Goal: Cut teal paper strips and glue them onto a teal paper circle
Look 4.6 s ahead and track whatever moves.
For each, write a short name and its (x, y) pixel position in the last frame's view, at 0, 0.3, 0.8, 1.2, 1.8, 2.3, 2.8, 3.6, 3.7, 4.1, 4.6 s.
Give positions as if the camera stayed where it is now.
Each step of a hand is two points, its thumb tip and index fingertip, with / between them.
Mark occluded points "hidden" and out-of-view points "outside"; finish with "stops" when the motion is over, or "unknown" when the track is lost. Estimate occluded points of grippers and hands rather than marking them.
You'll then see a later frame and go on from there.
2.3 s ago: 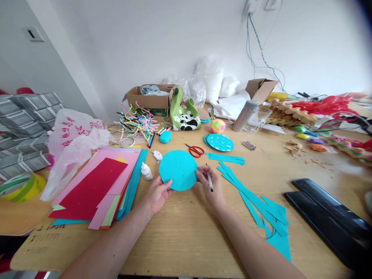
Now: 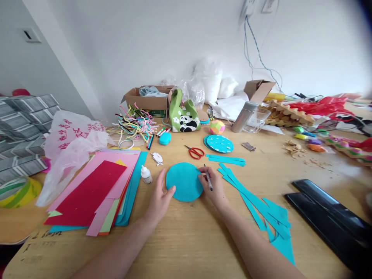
teal paper circle: (184, 182) (183, 183) (184, 187) (186, 192) stops
pen: (208, 179) (205, 180) (211, 180) (221, 181) (191, 150) (203, 148) (212, 201) (215, 209) stops
red-handled scissors: (195, 152) (195, 152) (195, 152) (195, 152) (191, 145) (195, 144) stops
left hand: (175, 186)/(168, 170) (182, 202)/(190, 195) (188, 204)/(190, 191) (187, 210)/(191, 200) (186, 214)/(192, 204) (180, 204)/(190, 202) (172, 201)/(186, 203) (174, 199)/(186, 202) (174, 198)/(186, 202) stops
right hand: (199, 174)/(199, 172) (198, 176)/(197, 173) (202, 170)/(204, 181) (210, 167)/(206, 175) (194, 150)/(193, 148) (200, 150)/(200, 148) (205, 200)/(203, 197) (254, 172)/(248, 167) (248, 165)/(244, 163) (235, 174)/(239, 170) (238, 189)/(236, 184)

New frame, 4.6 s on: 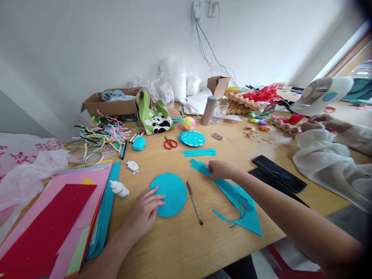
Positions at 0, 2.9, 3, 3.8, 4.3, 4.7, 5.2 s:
bunch of teal paper strips: (220, 181) (181, 146) (171, 154) (160, 172) stops
right hand: (211, 178)/(210, 174) (176, 135)/(179, 137) (166, 143)/(170, 145) (160, 157)/(165, 163) (161, 169)/(166, 167) (166, 179)/(171, 175) (167, 179)/(173, 175)

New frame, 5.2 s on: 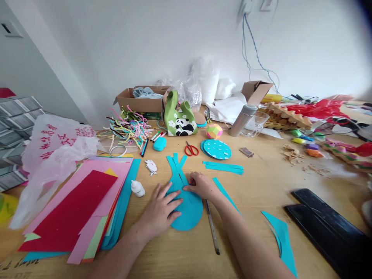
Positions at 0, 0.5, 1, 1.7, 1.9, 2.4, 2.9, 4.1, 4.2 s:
teal paper strip: hidden hidden hidden (161, 167) (177, 165) (195, 163) stops
right hand: (184, 189)/(191, 185) (186, 175)/(185, 175) (171, 172)/(170, 173) (168, 172)/(172, 174) (184, 164)/(189, 168) (180, 176)/(186, 175) (180, 174)/(186, 176) (180, 172)/(184, 175) (185, 168)/(190, 172)

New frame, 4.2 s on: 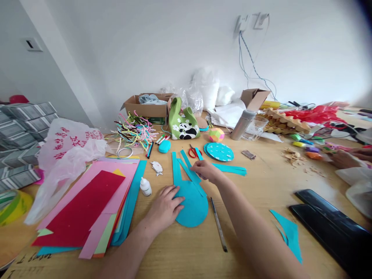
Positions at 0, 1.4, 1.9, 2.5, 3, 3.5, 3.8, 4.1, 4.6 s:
teal paper strip: (190, 166) (197, 161) (197, 161) (197, 161) (197, 161) (197, 161) (197, 161) (197, 161) (197, 165)
left hand: (183, 206)/(186, 199) (175, 198)/(182, 196) (174, 199)/(182, 197) (189, 230)/(187, 193) stops
right hand: (190, 168)/(195, 172) (181, 188)/(179, 177) (180, 193)/(178, 179) (193, 182)/(199, 183) (190, 177)/(192, 182) (190, 179)/(192, 183) (188, 175)/(192, 182) (187, 179)/(191, 184) (197, 173)/(202, 172)

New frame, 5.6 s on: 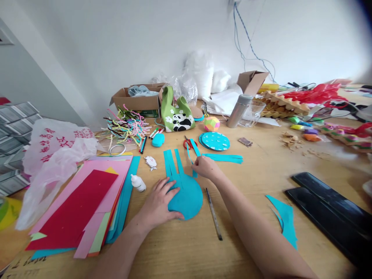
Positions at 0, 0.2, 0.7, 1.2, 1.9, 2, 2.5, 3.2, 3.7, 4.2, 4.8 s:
teal paper strip: (180, 164) (180, 164) (180, 164) (180, 164) (179, 163) (179, 163) (177, 157) (177, 157) (177, 157) (177, 159) (178, 163)
left hand: (183, 221)/(180, 189) (184, 221)/(180, 189) (185, 221)/(180, 189) (181, 219)/(179, 188) (180, 219)/(178, 185) (180, 219)/(178, 187) (179, 211)/(170, 187) (176, 211)/(168, 186) (178, 211)/(172, 189) stops
right hand: (195, 166)/(195, 170) (189, 171)/(191, 175) (191, 174)/(190, 176) (189, 177)/(188, 176) (181, 170)/(177, 172) (180, 170)/(176, 172) (175, 180)/(169, 175) (171, 187)/(165, 181) (174, 187)/(169, 176) (173, 190)/(168, 176) (177, 185)/(173, 169)

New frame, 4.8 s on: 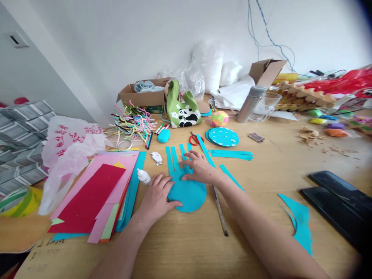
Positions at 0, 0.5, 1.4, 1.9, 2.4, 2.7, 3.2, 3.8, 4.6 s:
teal paper strip: (191, 153) (192, 155) (194, 160) (194, 160) (193, 160) (193, 160) (194, 161) (192, 157) (192, 157)
left hand: (182, 206)/(178, 183) (182, 205)/(177, 183) (182, 207)/(182, 188) (182, 207)/(182, 189) (182, 207)/(182, 189) (182, 207)/(183, 189) (181, 208)/(177, 186) stops
right hand: (183, 181)/(179, 165) (187, 186)/(183, 166) (194, 180)/(191, 157) (195, 183)/(190, 159) (196, 184)/(189, 162) (196, 184)/(188, 161) (195, 183)/(188, 161) (180, 187)/(176, 164) (192, 178)/(190, 156)

